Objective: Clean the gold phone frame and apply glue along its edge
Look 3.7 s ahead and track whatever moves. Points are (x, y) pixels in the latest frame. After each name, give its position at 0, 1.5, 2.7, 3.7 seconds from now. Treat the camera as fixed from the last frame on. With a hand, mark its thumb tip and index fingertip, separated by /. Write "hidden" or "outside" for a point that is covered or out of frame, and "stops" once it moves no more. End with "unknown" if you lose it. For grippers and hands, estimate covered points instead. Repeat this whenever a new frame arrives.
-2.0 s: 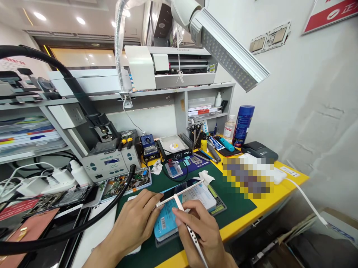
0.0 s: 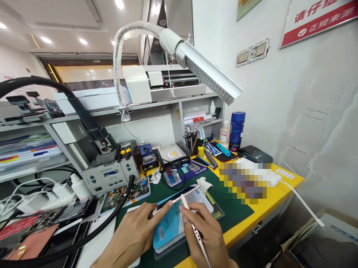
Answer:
perforated metal tweezers: (196, 232) (186, 239) (204, 227) (216, 220)
left hand: (149, 217)/(171, 201) (156, 218)/(160, 211) stops
right hand: (189, 219)/(179, 209) (177, 227)/(168, 217) (194, 215)/(188, 207) (203, 206)/(197, 200)

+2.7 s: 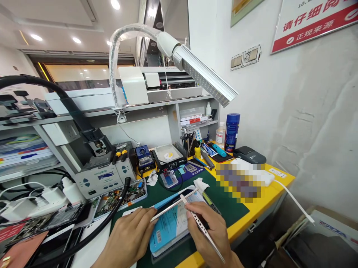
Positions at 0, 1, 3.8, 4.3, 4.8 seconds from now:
gold phone: (173, 204) (172, 204) (169, 206) (166, 205) (164, 211)
perforated metal tweezers: (201, 227) (213, 220) (220, 189) (221, 191) (211, 192)
right hand: (192, 216)/(186, 208) (200, 206)/(195, 200) (191, 176)/(192, 186) (196, 177)/(191, 184) (188, 185)/(187, 181)

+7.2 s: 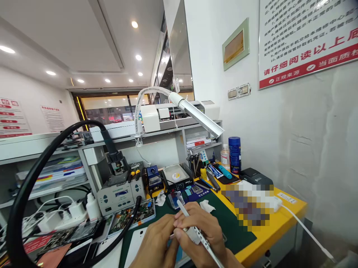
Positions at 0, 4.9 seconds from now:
left hand: (180, 231)/(188, 230) (181, 235)/(191, 223)

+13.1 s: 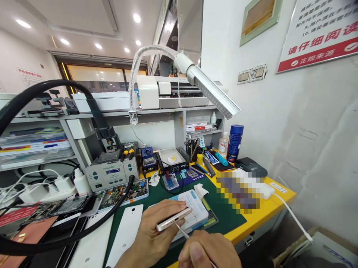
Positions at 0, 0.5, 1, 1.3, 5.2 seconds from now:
gold phone: (173, 218) (173, 219) (181, 222) (181, 223) (176, 223)
perforated metal tweezers: hidden (249, 204) (216, 225) (235, 226) hidden

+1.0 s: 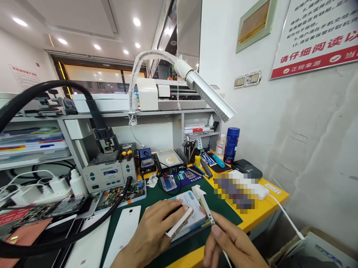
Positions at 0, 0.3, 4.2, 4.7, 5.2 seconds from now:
gold phone: (179, 221) (179, 222) (174, 222) (171, 219) (163, 205)
perforated metal tweezers: (213, 223) (231, 223) hidden (223, 230) (206, 218)
right hand: (214, 224)/(198, 210) (230, 207)/(202, 208) unknown

